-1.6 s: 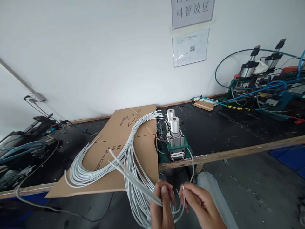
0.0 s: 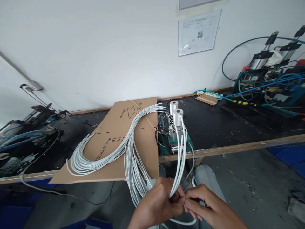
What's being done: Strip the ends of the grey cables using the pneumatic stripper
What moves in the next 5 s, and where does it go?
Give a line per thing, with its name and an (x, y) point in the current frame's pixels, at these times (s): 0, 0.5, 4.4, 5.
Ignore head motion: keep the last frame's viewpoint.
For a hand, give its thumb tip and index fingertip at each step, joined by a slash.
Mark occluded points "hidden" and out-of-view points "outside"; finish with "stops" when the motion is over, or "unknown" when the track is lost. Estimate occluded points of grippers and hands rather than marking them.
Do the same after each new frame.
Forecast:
bunch of grey cables: (176, 183) (162, 180) (184, 184) (167, 175)
grey cable: (191, 223) (176, 214) hidden hidden
left hand: (177, 204)/(181, 206) (174, 179)/(172, 186) (187, 199)/(190, 203) (172, 177)/(177, 181)
right hand: (183, 196)/(191, 214) (178, 185)/(175, 200) (195, 150)/(187, 154) unknown

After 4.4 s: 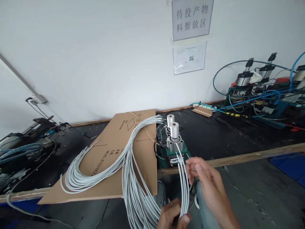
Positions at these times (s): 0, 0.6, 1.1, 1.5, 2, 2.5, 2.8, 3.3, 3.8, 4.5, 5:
bunch of grey cables: (184, 200) (167, 190) (165, 192) (166, 194) (173, 195) (167, 192) (164, 189) (163, 189) (146, 184) (148, 186) (149, 188)
grey cable: hidden hidden outside outside outside outside outside (187, 227) (193, 205) stops
left hand: (189, 217)/(193, 225) (172, 191)/(177, 197) (175, 193)/(178, 199) (176, 197)/(177, 205) (178, 217)/(182, 215) (177, 190)/(173, 203) (173, 188)/(173, 201) (173, 186)/(172, 196) (155, 183)/(158, 192) (157, 185)/(159, 199) (157, 187)/(159, 198)

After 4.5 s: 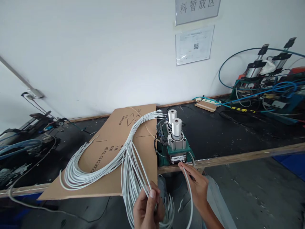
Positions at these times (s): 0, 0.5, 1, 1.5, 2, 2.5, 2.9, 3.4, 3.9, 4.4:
bunch of grey cables: (147, 187) (148, 188) (151, 188) (172, 189) (169, 189) (167, 197) (169, 199) (169, 199) (170, 200) (172, 203)
grey cable: (192, 202) (193, 203) (204, 217) hidden hidden hidden hidden hidden hidden hidden
grey cable: hidden hidden hidden hidden (199, 214) outside outside outside outside outside
left hand: (156, 187)/(158, 199) (156, 189)/(158, 198) (159, 189)/(161, 193) (177, 198)/(182, 205) (176, 195)/(182, 198) (179, 199)/(179, 207) (178, 208)/(182, 213) (179, 208)/(184, 215) (181, 211)/(187, 217) (179, 222)/(184, 226)
right hand: (183, 171)/(181, 164) (184, 175)/(182, 169) (198, 200)/(197, 192) (202, 197)/(196, 191) (193, 178)/(188, 188) unknown

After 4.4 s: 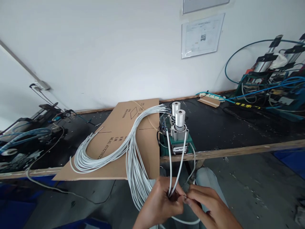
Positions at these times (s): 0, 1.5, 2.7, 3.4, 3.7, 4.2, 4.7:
bunch of grey cables: (173, 186) (184, 186) (169, 175) (152, 169) (153, 169) (154, 171) (155, 171)
grey cable: (194, 223) (198, 228) (190, 212) (187, 188) (187, 187) (186, 187) (193, 195)
left hand: (178, 202)/(182, 205) (184, 206)/(187, 205) (178, 173)/(173, 183) (159, 171)/(163, 182) (160, 172)/(163, 183) (161, 174)/(165, 184) (161, 174)/(167, 180)
right hand: (186, 198)/(187, 210) (189, 200)/(196, 217) (190, 197)/(179, 189) (185, 162)/(182, 155) (185, 160)/(181, 153) (184, 160)/(180, 154) (191, 175)/(188, 168)

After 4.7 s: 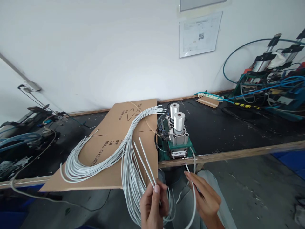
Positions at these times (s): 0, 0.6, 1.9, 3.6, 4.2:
bunch of grey cables: (153, 181) (178, 193) hidden hidden hidden
grey cable: hidden hidden outside (189, 217) (188, 194)
grey cable: hidden hidden (167, 181) (166, 175) (147, 175)
left hand: (159, 184)/(166, 189) (180, 200)/(186, 203) (181, 192)/(182, 198) (173, 175)/(174, 183) (155, 179)/(162, 186)
right hand: (191, 181)/(188, 175) (209, 188)/(202, 182) (181, 198)/(189, 216) (192, 219)/(181, 195) (187, 166)/(182, 159)

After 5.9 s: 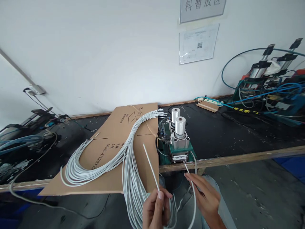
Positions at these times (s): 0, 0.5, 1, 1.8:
grey cable: (157, 183) (174, 198) (197, 217) outside
right hand: (191, 180)/(187, 175) (212, 194)/(206, 188) (190, 183)/(188, 194) (183, 208)/outside

